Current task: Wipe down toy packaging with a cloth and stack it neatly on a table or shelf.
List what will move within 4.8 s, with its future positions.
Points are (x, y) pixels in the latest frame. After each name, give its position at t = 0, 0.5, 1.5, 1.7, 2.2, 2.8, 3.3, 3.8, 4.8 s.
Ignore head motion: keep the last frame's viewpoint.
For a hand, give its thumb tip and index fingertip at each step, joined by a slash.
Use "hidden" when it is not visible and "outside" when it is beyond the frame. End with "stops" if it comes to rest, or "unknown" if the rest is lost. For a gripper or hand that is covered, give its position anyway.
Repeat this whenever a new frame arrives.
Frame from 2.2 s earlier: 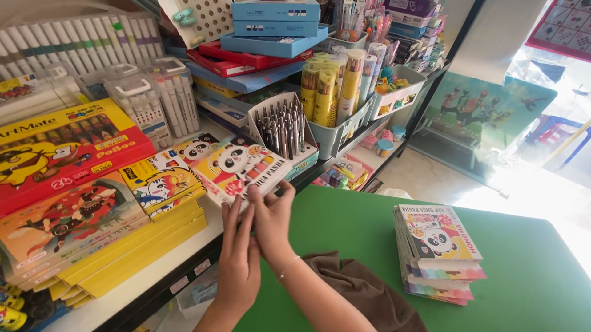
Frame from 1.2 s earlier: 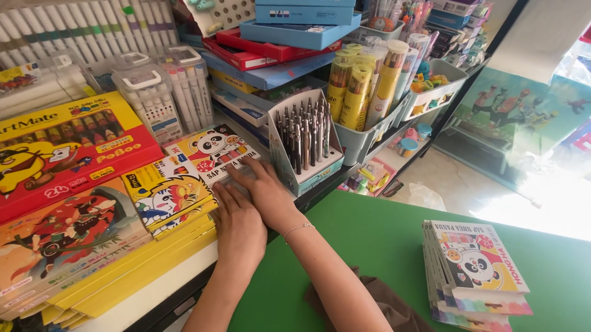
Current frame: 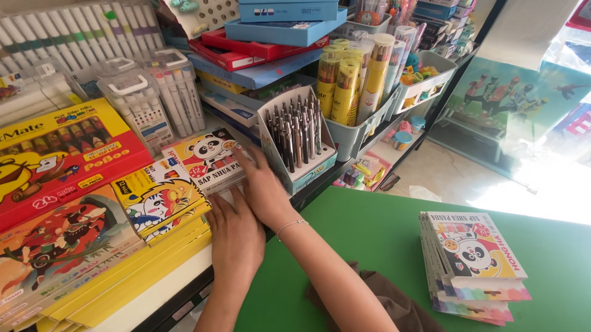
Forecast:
left hand: (252, 216)/(228, 188) (246, 217)/(223, 192) (241, 214)/(227, 187) (248, 214)/(232, 184) (251, 210)/(236, 181) (254, 208)/(213, 181) (249, 206)/(202, 184) (253, 206)/(218, 177) (247, 203)/(206, 186)
right hand: (241, 184)/(236, 147) (213, 183)/(187, 155) (217, 188)/(198, 167) (208, 189)/(192, 163) (203, 197)/(189, 185) (218, 161)/(224, 138) (209, 165)/(225, 145) (202, 164)/(221, 145) (232, 156)/(235, 142)

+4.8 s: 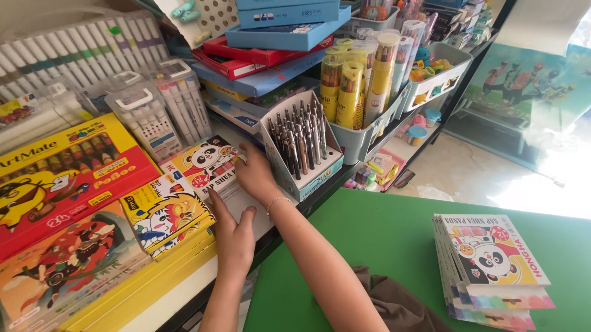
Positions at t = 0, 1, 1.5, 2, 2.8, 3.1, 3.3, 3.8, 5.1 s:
bunch of panda crayon boxes: (205, 166) (198, 158) (207, 135) (261, 152) (273, 216) (244, 149) (217, 145) (209, 161) (202, 160)
left hand: (250, 207)/(210, 191) (246, 213)/(207, 189) (237, 202)/(209, 185) (240, 190)/(238, 176) (257, 152)/(252, 132) (199, 158)/(192, 148) (178, 169)/(178, 163) (205, 165)/(200, 163) (216, 185)/(241, 145)
right hand: (236, 161)/(239, 147) (223, 154)/(232, 138) (227, 141)/(227, 117) (294, 211)/(315, 179) (303, 247)/(285, 243) (250, 181)/(230, 171) (221, 170)/(202, 159) (225, 206)/(209, 162) (233, 182)/(239, 160)

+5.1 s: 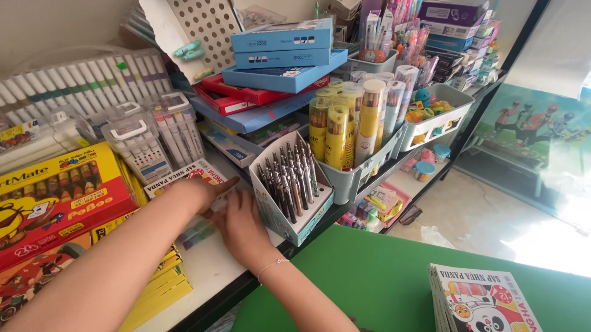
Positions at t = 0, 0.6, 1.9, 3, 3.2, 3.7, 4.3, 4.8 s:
display box of pens: (291, 186) (291, 186) (291, 186) (284, 177) (281, 177) (285, 185) (282, 179) (282, 179)
panda crayon box: (480, 304) (480, 304) (480, 304) (480, 304) (480, 304) (480, 304) (480, 304) (493, 318)
left hand: (206, 218)/(236, 177) (203, 223)/(235, 182) (205, 218)/(198, 197) (271, 202)/(266, 190) (273, 213)/(265, 195) (280, 252)/(280, 239) outside outside/(448, 316)
right hand: (219, 219)/(229, 195) (233, 214)/(241, 181) (234, 248)/(222, 221) (284, 236)/(296, 208) (287, 237)/(295, 208) (286, 267)/(298, 239) outside outside

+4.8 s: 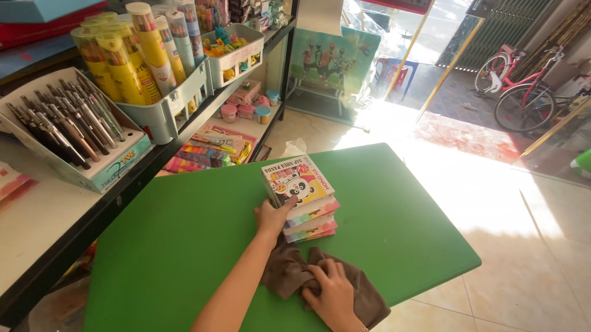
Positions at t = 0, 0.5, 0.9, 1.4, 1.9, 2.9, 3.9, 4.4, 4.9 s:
brown cloth: (323, 281) (331, 262) (261, 306) (245, 306) (236, 303) (239, 297) (267, 290) (260, 299) (248, 314)
panda crayon box: (297, 184) (242, 235) (194, 311) (199, 296) (191, 302) (178, 322) (190, 308) stops
left hand: (297, 199)/(276, 200) (209, 234)/(220, 234) (197, 300)/(181, 268) outside/(179, 271) outside/(174, 271) outside/(177, 272) outside/(187, 273) outside/(184, 272) outside/(180, 273)
right hand: (305, 290)/(305, 267) (339, 247)/(347, 236) (226, 313)/(230, 290) (183, 328)/(179, 303) (178, 310)/(177, 280) (184, 298)/(182, 274) (228, 275)/(226, 261) (221, 300)/(215, 285) (212, 327)/(205, 311)

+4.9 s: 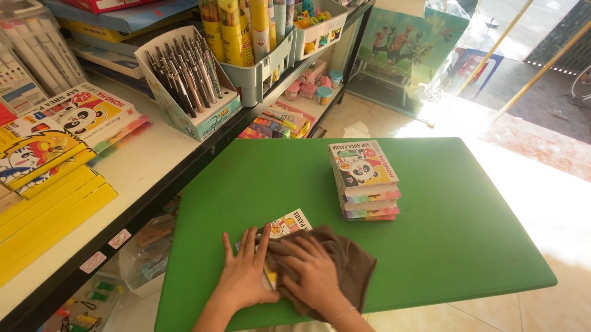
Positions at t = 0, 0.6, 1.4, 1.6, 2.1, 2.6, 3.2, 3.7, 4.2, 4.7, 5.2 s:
brown cloth: (325, 269) (366, 266) (362, 266) (359, 263) (356, 270) (353, 276) (350, 279) (349, 281) (346, 280) (353, 264) (357, 276)
panda crayon box: (275, 251) (281, 262) (269, 250) (266, 249) (267, 250) (267, 250) (266, 251) (267, 249) (267, 249) (264, 248) (272, 252)
left hand: (278, 298)/(263, 224) (279, 290)/(277, 229) (292, 288)/(283, 217) (293, 287)/(284, 219) (294, 269)/(283, 217) (291, 250)/(280, 214) (292, 253)/(281, 215) (292, 249)/(282, 214) (291, 246)/(280, 214) (285, 239)/(274, 211) (262, 297)/(295, 231)
right hand: (286, 275)/(281, 260) (339, 250)/(356, 218) (308, 275)/(299, 253) (311, 247)/(306, 233) (303, 261)/(303, 255) (299, 275)/(296, 260) (298, 293)/(292, 275) (293, 303)/(287, 287) (292, 309)/(285, 294) (297, 269)/(296, 257) (318, 274)/(312, 266)

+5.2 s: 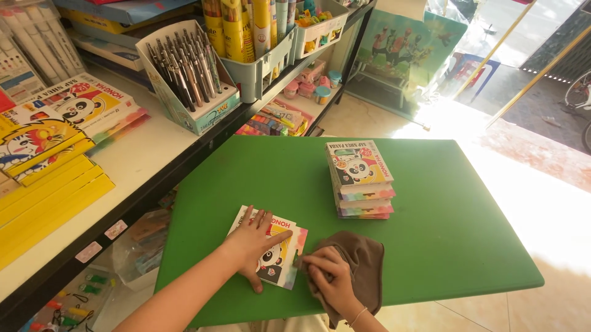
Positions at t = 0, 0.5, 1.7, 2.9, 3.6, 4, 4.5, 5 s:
brown cloth: (349, 272) (361, 268) (315, 243) (336, 257) (346, 255) (350, 253) (355, 253) (348, 262)
panda crayon box: (266, 247) (262, 252) (270, 235) (266, 219) (224, 228) (226, 222) stops
panda crayon box: (359, 165) (359, 165) (359, 165) (359, 165) (359, 165) (358, 164) (326, 182) (286, 203)
left hand: (255, 292)/(289, 228) (266, 221)/(263, 220) (231, 214)/(256, 215) (246, 219)/(231, 204) (200, 226)/(213, 221) (346, 168)/(335, 173) (310, 185)/(306, 185) (271, 210)/(269, 209)
right hand: (310, 270)/(304, 262) (349, 238)/(347, 227) (272, 210)/(273, 191) (308, 252)/(307, 241) (318, 249)/(318, 236) (322, 248)/(321, 234) (322, 245)/(324, 229) (345, 238)/(352, 225)

